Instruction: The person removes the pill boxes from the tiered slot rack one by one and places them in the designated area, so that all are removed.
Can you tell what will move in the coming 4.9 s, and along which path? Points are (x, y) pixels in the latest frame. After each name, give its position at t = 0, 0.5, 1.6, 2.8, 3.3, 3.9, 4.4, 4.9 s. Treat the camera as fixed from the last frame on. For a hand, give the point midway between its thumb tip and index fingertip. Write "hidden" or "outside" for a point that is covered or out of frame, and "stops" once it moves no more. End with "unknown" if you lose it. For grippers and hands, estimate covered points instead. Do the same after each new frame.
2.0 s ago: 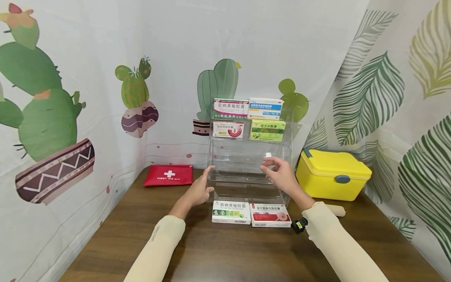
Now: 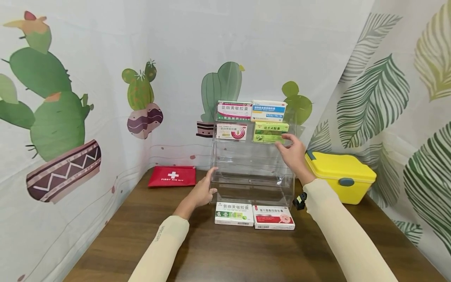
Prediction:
right hand: (280, 139) (283, 134) (285, 127) (283, 129) (283, 128) (282, 127) (284, 124) (287, 120)

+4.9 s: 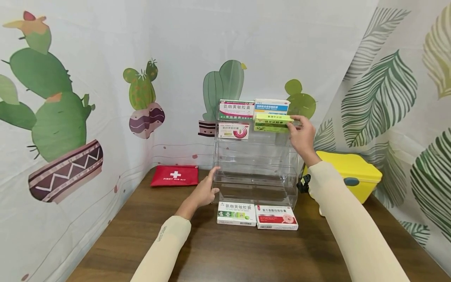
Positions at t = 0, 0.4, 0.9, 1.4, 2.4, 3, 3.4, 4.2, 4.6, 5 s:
lime green pill box: (273, 123) (273, 120) (272, 124) (271, 132) (262, 156) (263, 167) (259, 173) (251, 192) (249, 204) (247, 213)
right hand: (290, 119) (292, 117) (290, 120) (291, 126) (283, 149) (283, 162) (279, 168) (271, 187) (268, 197) (264, 204)

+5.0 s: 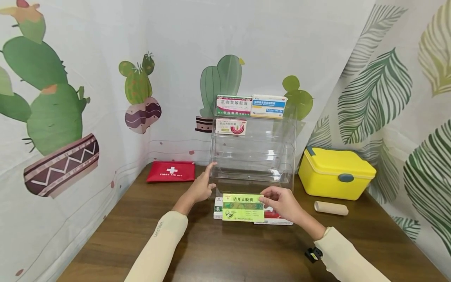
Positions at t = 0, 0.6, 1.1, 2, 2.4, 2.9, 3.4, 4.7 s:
lime green pill box: (243, 208) (240, 221) (237, 226) (234, 229) stops
right hand: (261, 200) (257, 212) (254, 216) (251, 219) (250, 219) (257, 207) (257, 184) (250, 152)

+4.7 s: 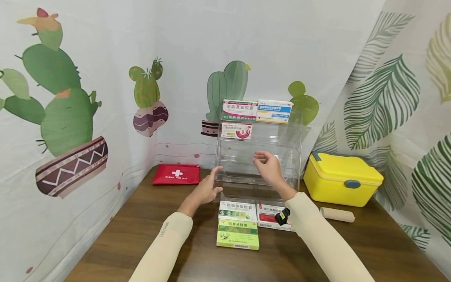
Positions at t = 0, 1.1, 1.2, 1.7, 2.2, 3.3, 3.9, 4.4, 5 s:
white pill box with magenta arcs: (237, 131) (237, 131) (237, 131) (237, 131) (236, 132) (237, 131) (242, 128) (247, 128) (246, 135)
right hand: (255, 155) (253, 135) (253, 134) (251, 131) (250, 130) (251, 127) (257, 123) (262, 124) (263, 131)

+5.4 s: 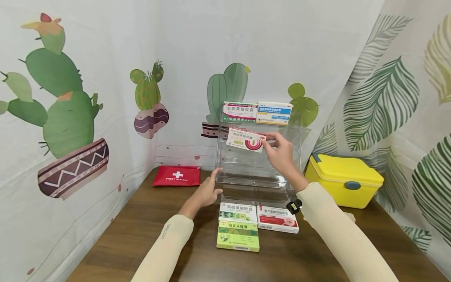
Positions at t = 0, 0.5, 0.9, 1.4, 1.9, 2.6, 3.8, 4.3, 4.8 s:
white pill box with magenta arcs: (246, 140) (251, 147) (255, 153) (260, 162) (264, 174) (272, 192) (284, 228) (281, 237) (280, 238)
right hand: (263, 138) (270, 145) (274, 152) (280, 161) (283, 172) (292, 190) (302, 222) (298, 230) (296, 233)

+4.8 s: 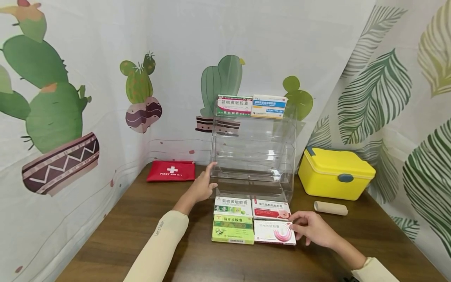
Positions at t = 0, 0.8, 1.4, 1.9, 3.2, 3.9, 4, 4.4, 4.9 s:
right hand: (290, 226) (289, 224) (290, 194) (292, 168) (283, 126) (284, 110) (284, 109) (282, 107) (280, 106)

